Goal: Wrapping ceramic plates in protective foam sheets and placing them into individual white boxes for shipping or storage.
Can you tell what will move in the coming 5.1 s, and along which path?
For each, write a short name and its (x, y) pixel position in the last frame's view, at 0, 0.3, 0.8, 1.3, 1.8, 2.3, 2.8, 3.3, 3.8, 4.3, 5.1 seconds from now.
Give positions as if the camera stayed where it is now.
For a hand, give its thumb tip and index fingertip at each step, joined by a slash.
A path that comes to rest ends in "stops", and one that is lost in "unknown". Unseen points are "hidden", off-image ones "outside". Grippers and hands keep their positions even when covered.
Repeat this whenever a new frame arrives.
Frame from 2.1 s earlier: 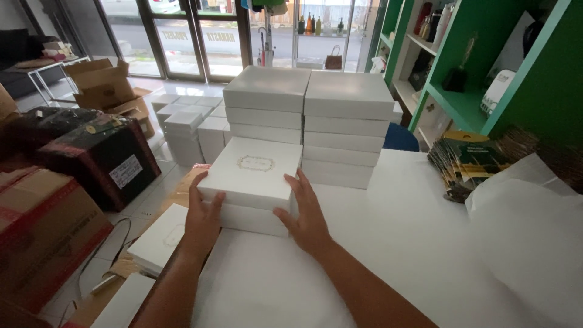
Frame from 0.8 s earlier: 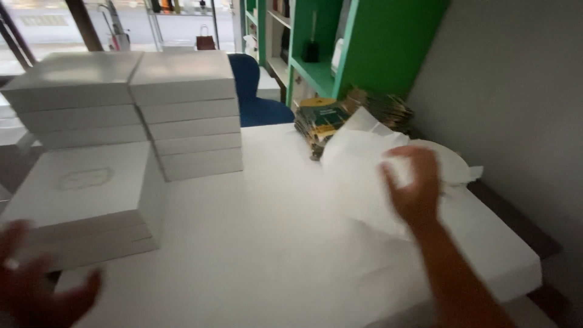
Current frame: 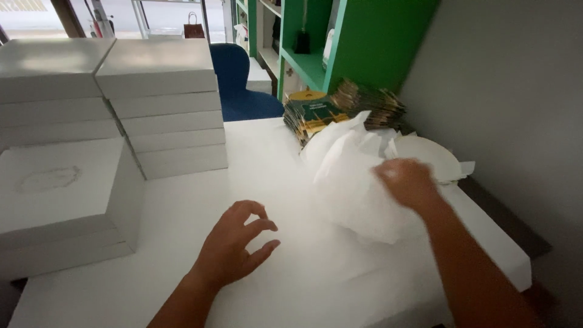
white gold-rimmed ceramic plate: (430, 159) (430, 159) (430, 159) (430, 159) (430, 159) (430, 159) (430, 159) (430, 159) (429, 169) (430, 170) (301, 186)
thin white foam sheet: (434, 160) (434, 160) (432, 162) (415, 154) (442, 168) (441, 168) (443, 166) (447, 171) (448, 172) (453, 171) (341, 178)
left hand: (277, 242)/(274, 230) (268, 232)/(272, 222) (262, 225)/(270, 216) (263, 229)/(269, 218) (264, 232)/(266, 218) (263, 234)/(265, 219) (261, 233)/(264, 218) (265, 231)/(267, 216) (266, 233)/(267, 218) (261, 233)/(267, 217) (202, 194)/(247, 196)
right hand: (380, 171)/(383, 181) (395, 165)/(403, 170) (393, 162)/(399, 169) (414, 149)/(419, 159) (395, 160)/(399, 169) (394, 156)/(399, 160) (392, 164)/(396, 168) (399, 156)/(402, 164) (391, 164)/(397, 169) (396, 151)/(407, 154) (307, 234)/(317, 238)

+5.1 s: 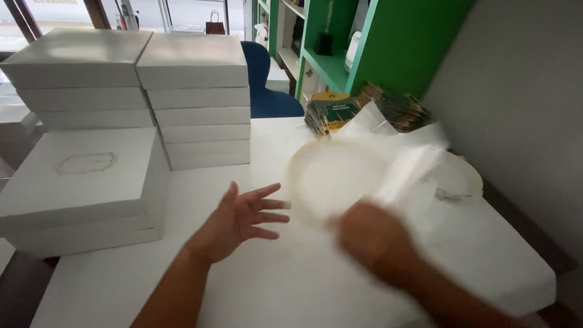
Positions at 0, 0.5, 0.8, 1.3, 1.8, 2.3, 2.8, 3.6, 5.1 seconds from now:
white gold-rimmed ceramic plate: (339, 182) (254, 261) (254, 261) (252, 256) (251, 246) (221, 181) (227, 176) (229, 174) (248, 238)
white gold-rimmed ceramic plate: (339, 189) (253, 267) stops
thin white foam sheet: (373, 178) (274, 254) (275, 255) (296, 239) (367, 207) (343, 223) (372, 192) stops
thin white foam sheet: hidden hidden hidden (252, 298) (252, 298) (252, 298) (239, 279) (434, 145) (382, 190)
left hand: (239, 185)/(278, 190) (227, 233)/(226, 235) (227, 238)/(224, 231) (224, 217)/(208, 232) (232, 186)/(247, 184) (176, 163)/(188, 157) (177, 163)/(179, 164) (178, 162)/(191, 155) (225, 187)/(235, 204)
right hand: (338, 231)/(348, 235) (243, 309)/(252, 314) (243, 307)/(245, 306) (329, 223)/(340, 223) (387, 199)/(374, 196) (381, 181)/(394, 180) (251, 326)/(250, 309) (456, 184)/(471, 184) (305, 272)/(315, 278)

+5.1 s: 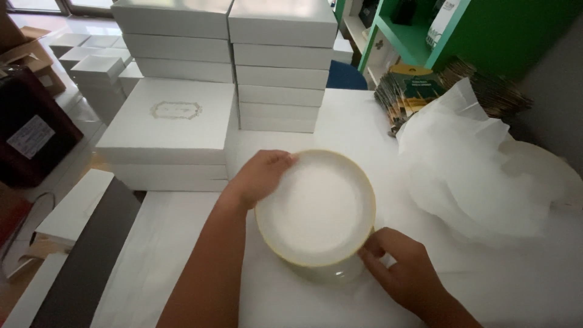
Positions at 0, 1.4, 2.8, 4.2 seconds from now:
white gold-rimmed ceramic plate: (315, 208) (288, 156) (313, 177) (327, 193)
thin white foam sheet: (469, 182) (446, 157) (321, 246) (320, 246)
left hand: (295, 154)/(301, 172) (263, 123)/(275, 144) (288, 137)/(301, 150) (311, 159)/(318, 173)
right hand: (363, 252)/(372, 260) (480, 189)/(432, 162) (366, 231)/(359, 224) (370, 255)/(362, 243)

